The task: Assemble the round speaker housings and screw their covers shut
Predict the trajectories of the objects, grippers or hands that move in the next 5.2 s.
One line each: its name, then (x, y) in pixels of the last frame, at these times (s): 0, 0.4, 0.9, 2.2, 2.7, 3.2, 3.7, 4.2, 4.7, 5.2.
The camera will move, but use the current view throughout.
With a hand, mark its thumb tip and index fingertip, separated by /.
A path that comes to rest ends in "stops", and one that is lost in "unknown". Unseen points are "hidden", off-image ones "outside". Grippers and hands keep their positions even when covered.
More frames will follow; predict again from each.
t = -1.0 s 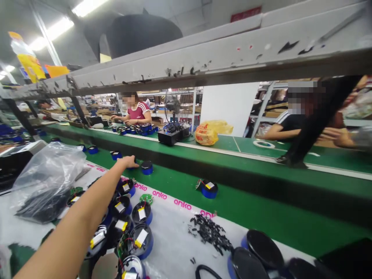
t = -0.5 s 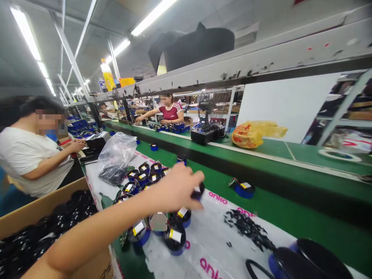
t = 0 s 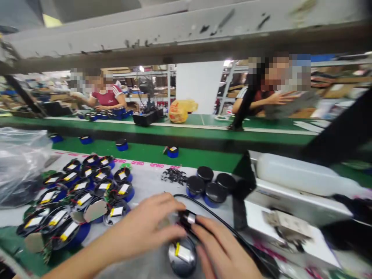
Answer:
round blue speaker housing: (183, 256) (185, 258) (183, 266) (181, 263) stops
white glue bottle: (302, 175) (298, 175) hidden hidden (290, 170) stops
round circuit board: hidden hidden hidden (161, 248) (161, 243) (187, 247) (191, 252) (191, 255) (188, 244) (185, 238)
small black plastic piece: hidden hidden hidden hidden hidden hidden hidden hidden (178, 211) (179, 225)
left hand: (188, 236)/(188, 214) outside/(198, 250) outside/(194, 258) (162, 270)/(195, 253) (166, 244)/(179, 231) (167, 190)/(170, 193) (167, 182)/(168, 183) (169, 181)/(172, 177) (180, 211)/(183, 210) (179, 231)/(182, 223)
right hand: (208, 246)/(195, 230) (296, 181)/(292, 147) unknown

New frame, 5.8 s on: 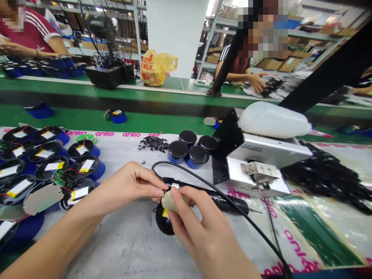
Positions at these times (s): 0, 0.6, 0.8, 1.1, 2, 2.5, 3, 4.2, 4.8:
round circuit board: (173, 201) (179, 210) (179, 217) (179, 221) (181, 228) (168, 216) (170, 217) hidden hidden
left hand: (166, 195)/(171, 191) (158, 239)/(166, 181) (173, 239)/(180, 198) (169, 244)/(178, 201) (175, 206)/(173, 205) (161, 206)/(172, 197) (163, 202)/(172, 196) unknown
right hand: (178, 210)/(171, 190) (186, 215)/(171, 191) (183, 222)/(171, 201) (182, 230)/(173, 207) (186, 232)/(177, 210) (175, 228)/(162, 214) (176, 227)/(162, 211) (330, 180)/(327, 177) (362, 199)/(339, 179)

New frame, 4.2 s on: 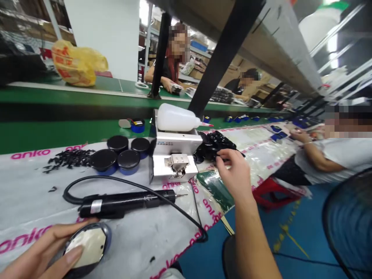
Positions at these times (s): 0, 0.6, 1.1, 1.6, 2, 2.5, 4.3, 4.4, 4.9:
round blue speaker housing: hidden hidden (77, 257) (73, 268) (76, 266) (55, 278) (108, 238) (125, 205) (130, 201)
black electric screwdriver: (128, 203) (128, 203) (128, 203) (128, 203) (128, 203) (128, 203) (257, 149) (291, 138) (223, 144)
round circuit board: hidden hidden (82, 251) (77, 261) (81, 260) hidden hidden hidden hidden
round black cover: hidden (215, 163) (176, 207) (110, 248) (102, 261) (62, 277) (110, 237) (126, 205) (132, 201)
right hand: (215, 156)/(215, 155) (223, 165)/(215, 155) (174, 230)/(167, 183) outside/(109, 225) outside/(95, 231) outside/(48, 259) (280, 152)/(243, 142) (315, 149)/(250, 126) (251, 132)/(187, 117)

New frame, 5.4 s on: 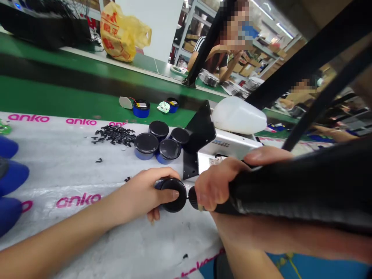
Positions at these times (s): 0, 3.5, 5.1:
round blue speaker housing: (171, 194) (173, 209) hidden
black electric screwdriver: (291, 190) (284, 173) (135, 190)
round black cover: (173, 195) (178, 211) hidden
left hand: (183, 193)/(181, 189) (185, 236)/(187, 207) (107, 98)/(107, 91)

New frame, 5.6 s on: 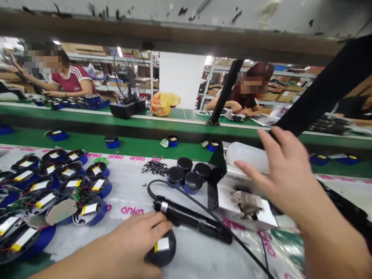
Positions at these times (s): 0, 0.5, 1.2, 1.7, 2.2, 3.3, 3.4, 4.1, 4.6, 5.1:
white glue bottle: (250, 159) (307, 263) (238, 217) (232, 204) (255, 152) (256, 157) stops
round circuit board: hidden hidden hidden hidden (138, 243) (172, 242) (173, 241) (163, 234) (163, 233) (170, 239)
small black plastic piece: hidden hidden hidden hidden hidden (147, 169) (149, 169) (158, 218) hidden hidden
left hand: outside/(176, 233) (155, 277)/(177, 236) (156, 276)/(176, 237) outside/(177, 239) (141, 252)/(163, 229) (149, 171)/(147, 176) (150, 172)/(149, 177) (158, 217)/(162, 218) (161, 219)/(165, 222) (158, 261)/(167, 225)
right hand: (237, 160)/(253, 135) (291, 210)/(265, 165) (227, 214)/(208, 190) (226, 194)/(211, 182) (256, 159)/(253, 133) (169, 251)/(169, 230) (169, 249)/(170, 228) (161, 240)/(163, 225) (164, 240)/(161, 224) (171, 245)/(164, 221)

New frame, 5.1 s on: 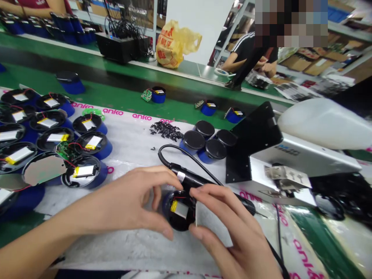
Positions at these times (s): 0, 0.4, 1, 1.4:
round circuit board: (198, 215) (199, 226) (197, 235) (193, 231)
left hand: (181, 237)/(188, 196) (179, 239)/(201, 202) (190, 206)/(194, 195) (183, 209)/(190, 197)
right hand: (198, 220)/(190, 195) (199, 241)/(198, 210) (195, 241)/(198, 214) (190, 237)/(184, 208)

